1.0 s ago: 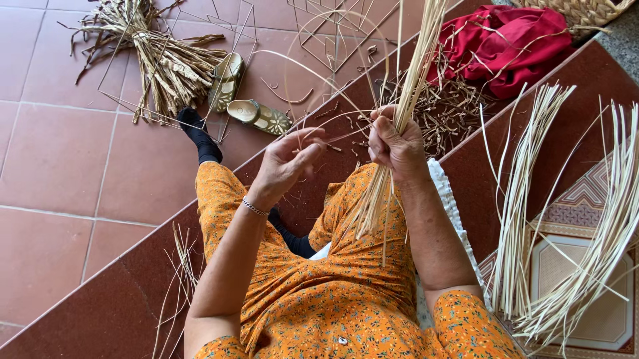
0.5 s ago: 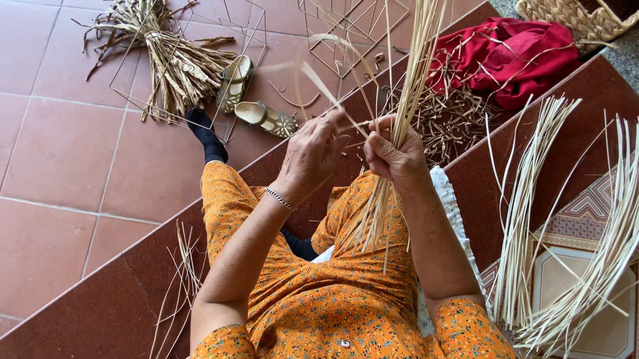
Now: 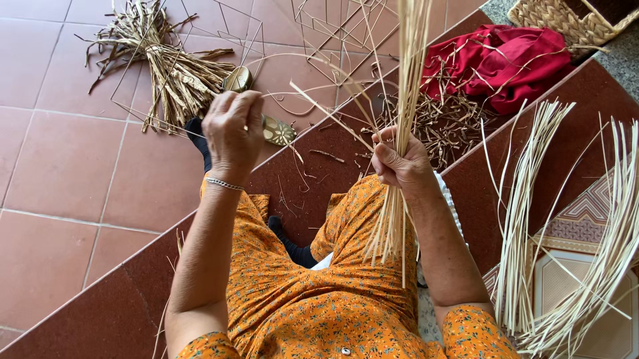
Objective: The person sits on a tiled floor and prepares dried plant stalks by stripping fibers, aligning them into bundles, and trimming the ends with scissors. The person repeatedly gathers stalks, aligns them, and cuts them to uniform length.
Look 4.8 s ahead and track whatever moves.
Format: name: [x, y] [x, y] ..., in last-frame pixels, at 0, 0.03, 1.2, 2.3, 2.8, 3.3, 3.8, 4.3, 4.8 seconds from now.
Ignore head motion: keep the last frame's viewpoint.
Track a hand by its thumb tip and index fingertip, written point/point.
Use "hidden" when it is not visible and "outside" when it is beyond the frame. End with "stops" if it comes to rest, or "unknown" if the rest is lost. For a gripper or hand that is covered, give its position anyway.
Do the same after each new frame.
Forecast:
bundle of pale dried stalks: [406, 112] [404, 111] [389, 111] [380, 112] [422, 100] [479, 101] [440, 95] [405, 105] [397, 112]
left hand: [259, 95]/[257, 97] [252, 92]/[250, 94] [328, 126]/[339, 109] [317, 89]/[320, 89] [79, 44]/[88, 48] [154, 101]/[140, 89] [285, 145]/[282, 115] [335, 138]/[334, 133] [332, 170]/[329, 170]
right hand: [380, 144]/[374, 141] [380, 144]/[374, 142] [366, 145]/[363, 144] [365, 146]/[355, 144] [412, 137]/[402, 140] [457, 120]/[447, 123] [421, 122]/[410, 125] [388, 122]/[378, 125] [376, 124]/[371, 127]

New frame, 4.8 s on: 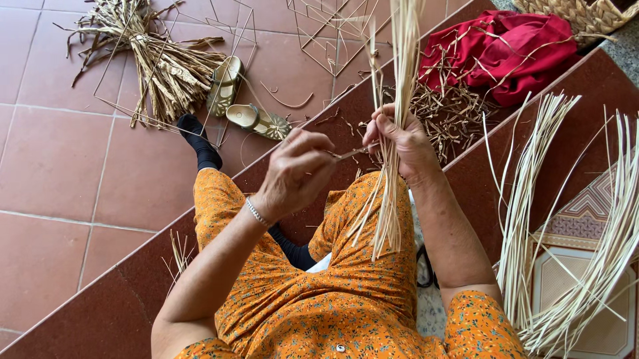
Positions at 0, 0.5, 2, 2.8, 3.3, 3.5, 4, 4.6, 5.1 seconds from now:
bundle of pale dried stalks: [402, 102] [427, 100] [433, 86] [389, 99] [368, 111] [362, 114] [401, 107] [395, 100] [388, 96]
left hand: [334, 164]/[331, 164] [285, 235]/[276, 236] [314, 137]/[294, 94] [346, 166]/[346, 161] [351, 178]/[351, 157] [345, 182]/[341, 171] [285, 177]/[281, 139] [350, 203]/[342, 152] [351, 179]/[353, 166]
right hand: [380, 115]/[374, 118] [429, 66]/[421, 68] [420, 105]/[404, 115] [376, 123]/[355, 121] [349, 136]/[329, 132] [343, 137]/[328, 130] [387, 88]/[376, 85] [384, 81]/[375, 77] [371, 85]/[363, 82]

